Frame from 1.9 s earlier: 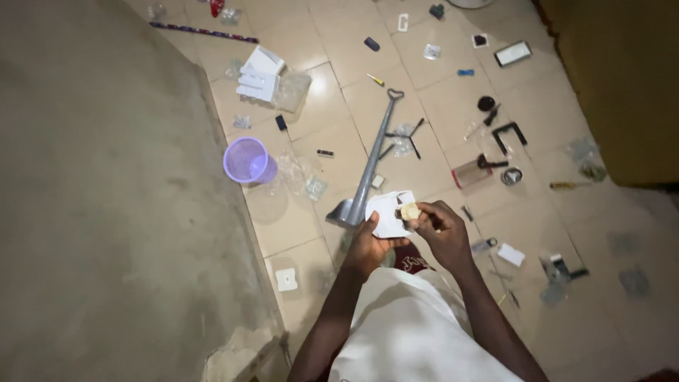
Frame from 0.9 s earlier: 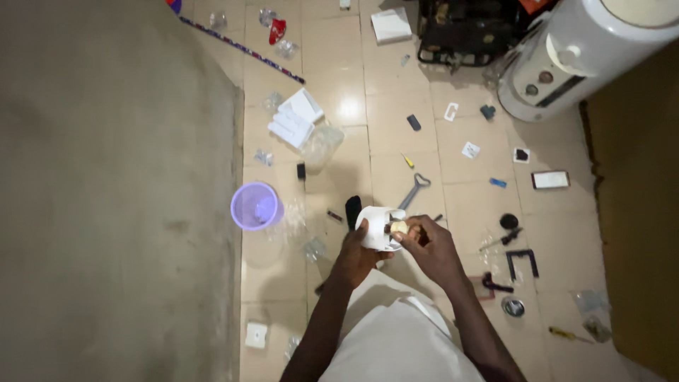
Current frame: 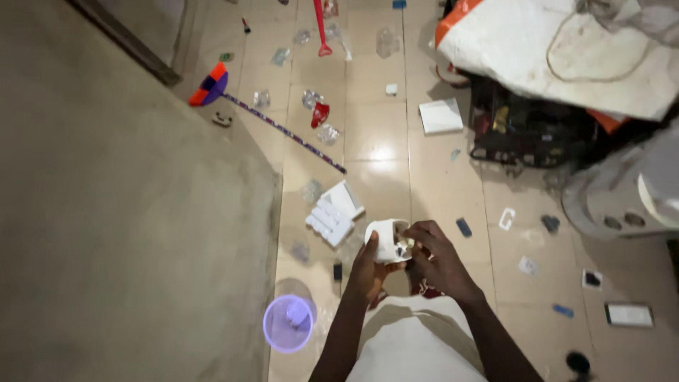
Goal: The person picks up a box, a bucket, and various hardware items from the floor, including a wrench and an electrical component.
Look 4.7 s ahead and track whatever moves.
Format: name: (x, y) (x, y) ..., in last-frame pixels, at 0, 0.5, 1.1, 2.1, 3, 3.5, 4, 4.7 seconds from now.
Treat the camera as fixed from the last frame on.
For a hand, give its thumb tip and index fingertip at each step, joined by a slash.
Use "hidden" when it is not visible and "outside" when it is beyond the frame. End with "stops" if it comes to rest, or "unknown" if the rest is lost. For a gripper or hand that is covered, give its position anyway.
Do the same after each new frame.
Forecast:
white square lamp holder with cream socket: (388, 241) (400, 114) outside outside outside outside outside outside
left hand: (373, 235)/(390, 230) (386, 123)/(394, 122) (351, 2)/(358, 4) outside outside outside outside outside
right hand: (413, 250)/(404, 230) (414, 126)/(416, 113) outside outside outside outside outside outside

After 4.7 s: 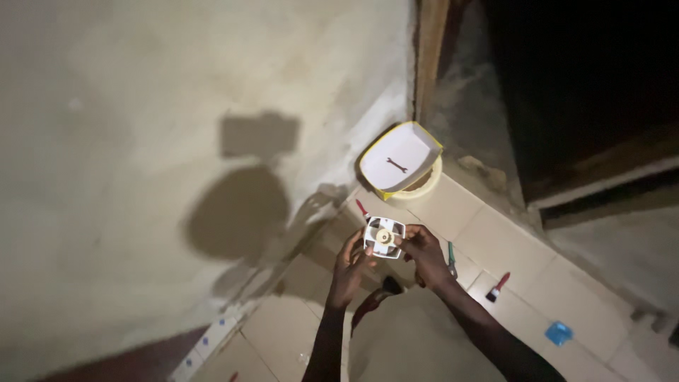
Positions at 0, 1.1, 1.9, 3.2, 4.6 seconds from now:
white square lamp holder with cream socket: (384, 237) (398, 155) (410, 143) stops
left hand: (369, 250)/(364, 231) (372, 161)/(374, 160) (383, 153)/(386, 156) (394, 163)/(402, 167) outside
right hand: (398, 240)/(400, 233) (402, 162)/(406, 165) (414, 147)/(419, 150) (406, 161)/(395, 150) outside

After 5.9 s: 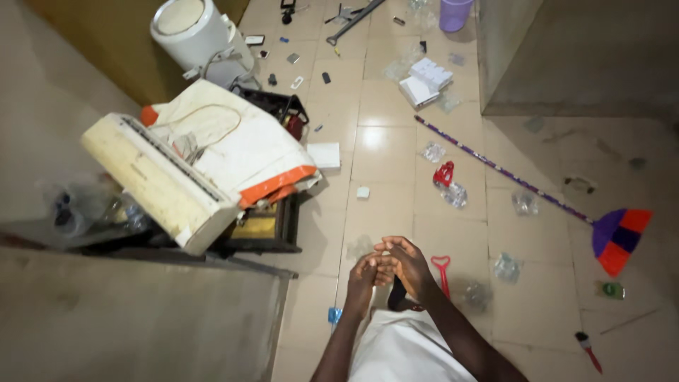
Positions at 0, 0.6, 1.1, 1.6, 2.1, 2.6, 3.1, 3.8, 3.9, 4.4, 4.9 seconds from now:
left hand: (374, 259)/(383, 253) (382, 144)/(388, 144) (360, 69)/(365, 72) (348, 16)/(352, 20) outside outside outside outside outside outside (322, 11)/(323, 17)
right hand: (392, 245)/(386, 241) (396, 136)/(391, 137) (372, 53)/(369, 58) outside/(356, 3) outside outside outside outside outside outside (332, 26)/(333, 27)

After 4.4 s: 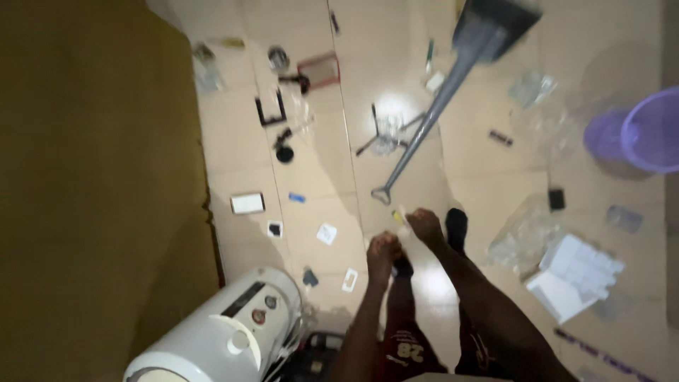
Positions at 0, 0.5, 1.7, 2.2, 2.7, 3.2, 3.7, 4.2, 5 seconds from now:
gray long-handled dustpan: (454, 80) (454, 80) (482, 64) (484, 125) (473, 185) (496, 286) outside outside outside
left hand: (387, 239)/(389, 236) (378, 217)/(379, 216) (387, 231)/(386, 228) (472, 231)/(455, 194) (495, 256)/(508, 239) (550, 331)/(536, 321) outside outside outside
right hand: (404, 213)/(411, 218) (389, 204)/(392, 206) (455, 154)/(448, 162) (520, 229)/(502, 232) (568, 308)/(523, 310) (533, 371)/(540, 357) outside outside outside

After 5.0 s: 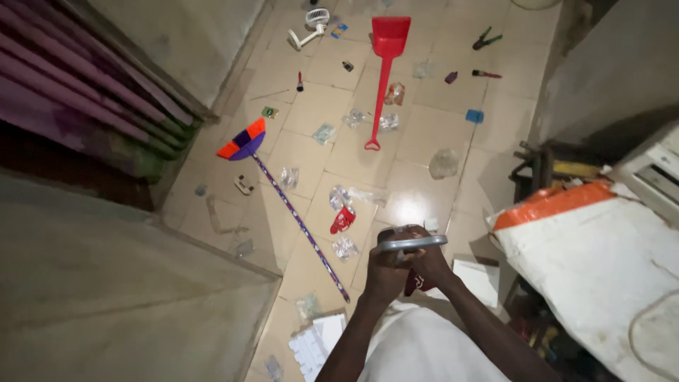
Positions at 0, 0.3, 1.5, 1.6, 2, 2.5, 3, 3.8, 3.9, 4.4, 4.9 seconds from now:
gray long-handled dustpan: (403, 243) (391, 196) (325, 21) (320, 10) outside outside outside outside outside outside outside
left hand: (419, 256)/(417, 241) (400, 183)/(396, 172) outside outside outside outside outside outside outside outside outside
right hand: (401, 253)/(401, 236) (385, 223)/(384, 182) (307, 8)/outside outside outside outside outside outside outside outside outside

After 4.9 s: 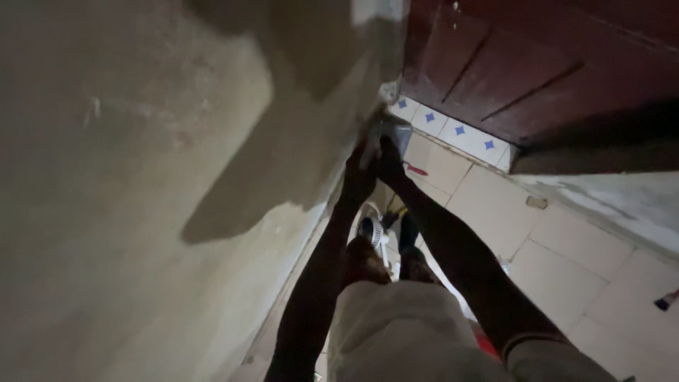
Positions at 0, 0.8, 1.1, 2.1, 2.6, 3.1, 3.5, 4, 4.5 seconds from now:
gray long-handled dustpan: (384, 138) (377, 135) (374, 134) (382, 137) (374, 138) (373, 135) (371, 122) stops
left hand: (376, 156)/(370, 141) (360, 129)/(357, 110) (352, 117)/(350, 93) (365, 128)/(361, 109) (353, 116)/(355, 107) (334, 155)/(333, 143) (347, 225)/(352, 215) (378, 254)/(381, 257) (473, 323)/(470, 319)
right hand: (371, 147)/(373, 127) (359, 129)/(363, 116) (353, 130)/(361, 111) (360, 128)/(368, 114) (348, 117)/(353, 103) (350, 122)/(362, 111) (335, 225)/(334, 210) (395, 268)/(377, 254) (507, 372)/(499, 354)

